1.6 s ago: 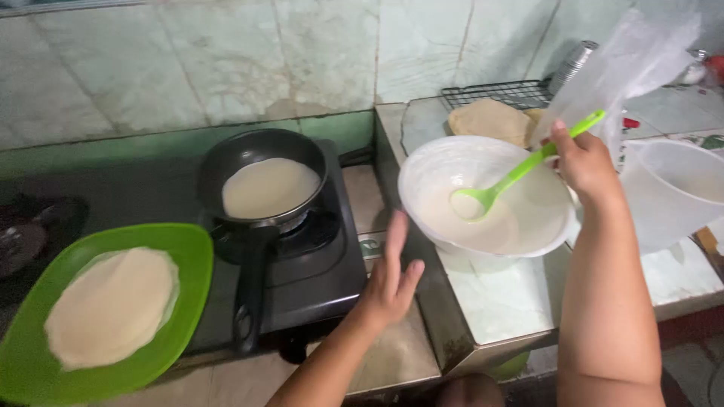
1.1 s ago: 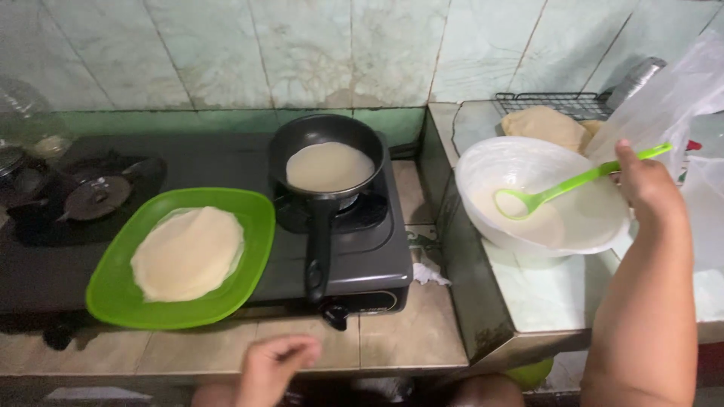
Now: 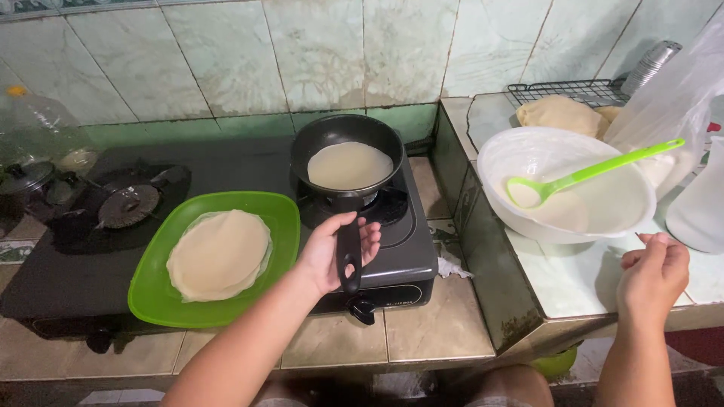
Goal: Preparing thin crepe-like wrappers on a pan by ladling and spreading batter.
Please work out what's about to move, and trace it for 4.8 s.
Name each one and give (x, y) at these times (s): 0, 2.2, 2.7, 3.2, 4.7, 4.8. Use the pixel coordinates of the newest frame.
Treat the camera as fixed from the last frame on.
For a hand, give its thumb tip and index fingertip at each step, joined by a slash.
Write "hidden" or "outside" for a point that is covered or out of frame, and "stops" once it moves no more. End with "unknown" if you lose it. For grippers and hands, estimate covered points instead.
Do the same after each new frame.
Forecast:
small black frying pan: (346, 162) (151, 212) (189, 226) (179, 135) (352, 169) (352, 169)
left hand: (351, 213)/(360, 221) (134, 361)/(102, 364) (141, 360)/(119, 369) (228, 272)/(227, 283) (342, 222)/(349, 230) (336, 218)/(352, 230)

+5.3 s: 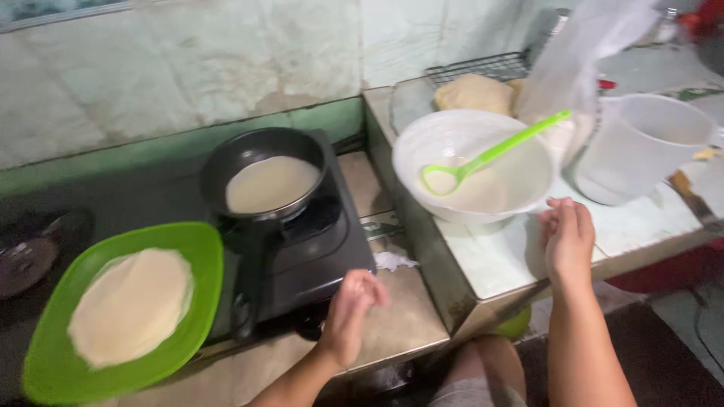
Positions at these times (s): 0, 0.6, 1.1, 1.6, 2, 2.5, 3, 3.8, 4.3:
green plastic ladle: (491, 155) (479, 155) (489, 115) (488, 121) (469, 136) (502, 134) (503, 124) (509, 126) (474, 134)
left hand: (359, 293)/(374, 283) (432, 205)/(403, 154) (431, 193)/(406, 148) (435, 200)/(404, 142) (443, 203)/(404, 140) (437, 206)/(394, 139) (437, 206)/(395, 141) (438, 206)/(394, 140) (439, 211)/(394, 143)
right hand: (567, 203)/(551, 205) (524, 118)/(531, 130) (510, 74)/(512, 68) (489, 95)/(503, 78) (499, 94)/(503, 91) (529, 81)/(534, 82) (513, 86)/(525, 81) (517, 87)/(535, 85) (497, 104)/(500, 101)

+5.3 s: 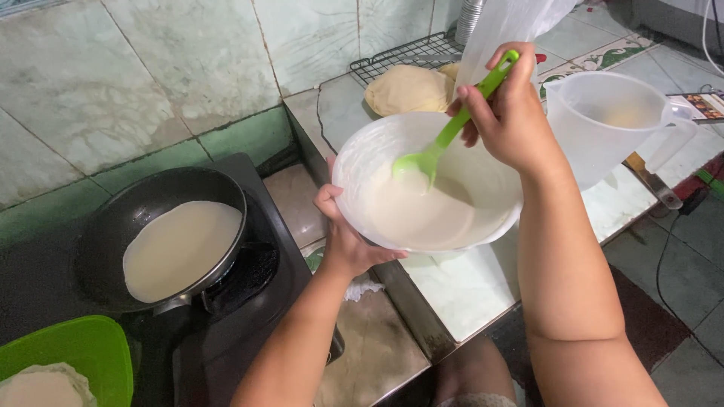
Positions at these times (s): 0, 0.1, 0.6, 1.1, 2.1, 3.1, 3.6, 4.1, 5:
green plastic ladle: (451, 129) (440, 133) (485, 150) (460, 129) (475, 127) (463, 135) (487, 130) (445, 150) (429, 146)
right hand: (466, 87)/(497, 67) (460, 94)/(483, 76) (505, 82)/(518, 73) (474, 87)/(503, 70) (493, 81)/(495, 69) (484, 87)/(486, 84) (496, 78)/(499, 78) (475, 96)/(472, 101) (457, 121)/(467, 105)

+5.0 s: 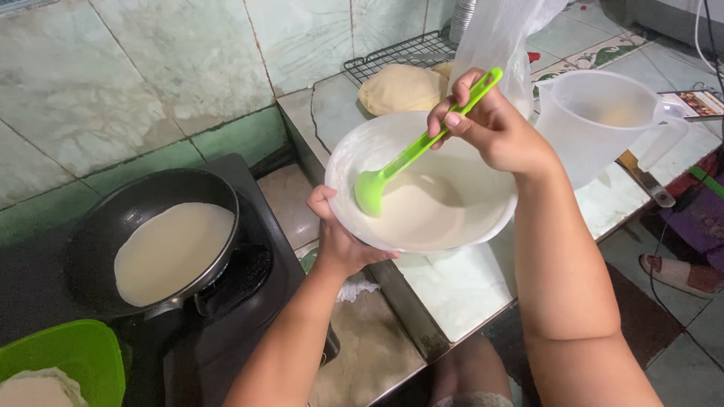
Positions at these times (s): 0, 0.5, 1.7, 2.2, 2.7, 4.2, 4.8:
green plastic ladle: (421, 145) (465, 135) (430, 167) (448, 132) (426, 165) (473, 166) (451, 141)
right hand: (448, 120)/(458, 103) (481, 102)/(501, 87) (445, 145)/(461, 118) (443, 114)/(478, 86) (441, 148)/(457, 125) (501, 128)/(503, 111) (469, 119)/(479, 112)

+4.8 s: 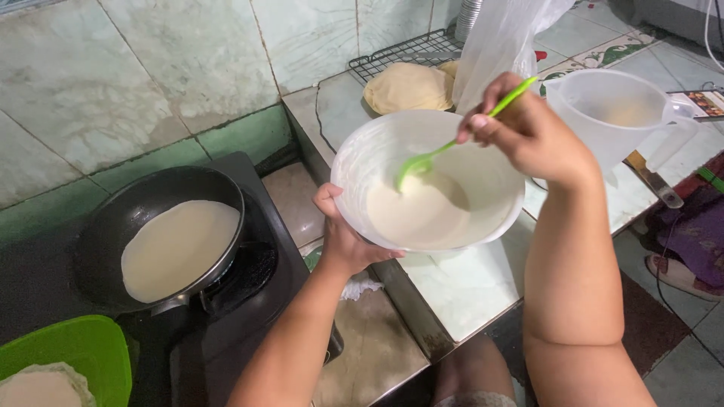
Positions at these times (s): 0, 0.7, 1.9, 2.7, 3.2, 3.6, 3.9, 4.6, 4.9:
green plastic ladle: (457, 140) (447, 144) (453, 132) (447, 146) (465, 117) (428, 142) (459, 128) (453, 133) (462, 112)
right hand: (475, 118)/(485, 111) (458, 118)/(472, 106) (470, 97)/(481, 89) (470, 102)/(469, 106) (517, 76)/(514, 79) (451, 119)/(462, 104) (480, 94)/(496, 81) (491, 81)/(496, 78) (509, 74)/(519, 68)

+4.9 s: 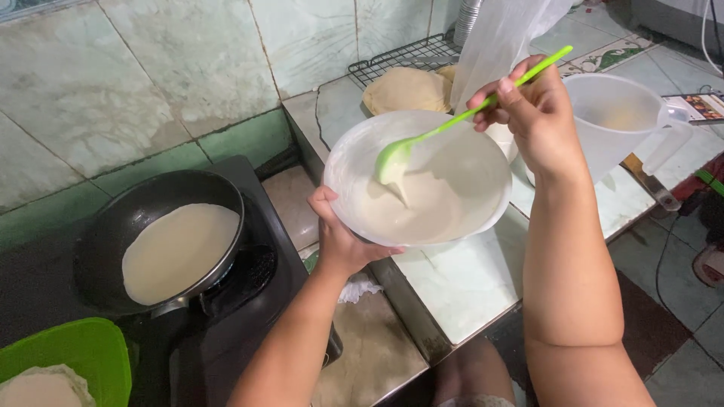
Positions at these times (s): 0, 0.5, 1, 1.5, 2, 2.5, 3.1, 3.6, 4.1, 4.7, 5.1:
green plastic ladle: (459, 118) (452, 135) (437, 152) (445, 138) (402, 162) (456, 142) (408, 164) (470, 159) (428, 139) (453, 157) (441, 135)
right hand: (505, 80)/(514, 75) (470, 102)/(479, 93) (452, 116)/(460, 106) (444, 120)/(468, 98) (404, 169)/(419, 148) (480, 116)/(500, 100) (414, 159)/(429, 139) (496, 112)/(502, 105) (441, 122)/(459, 108) (463, 113)/(475, 104) (477, 92)/(485, 85)

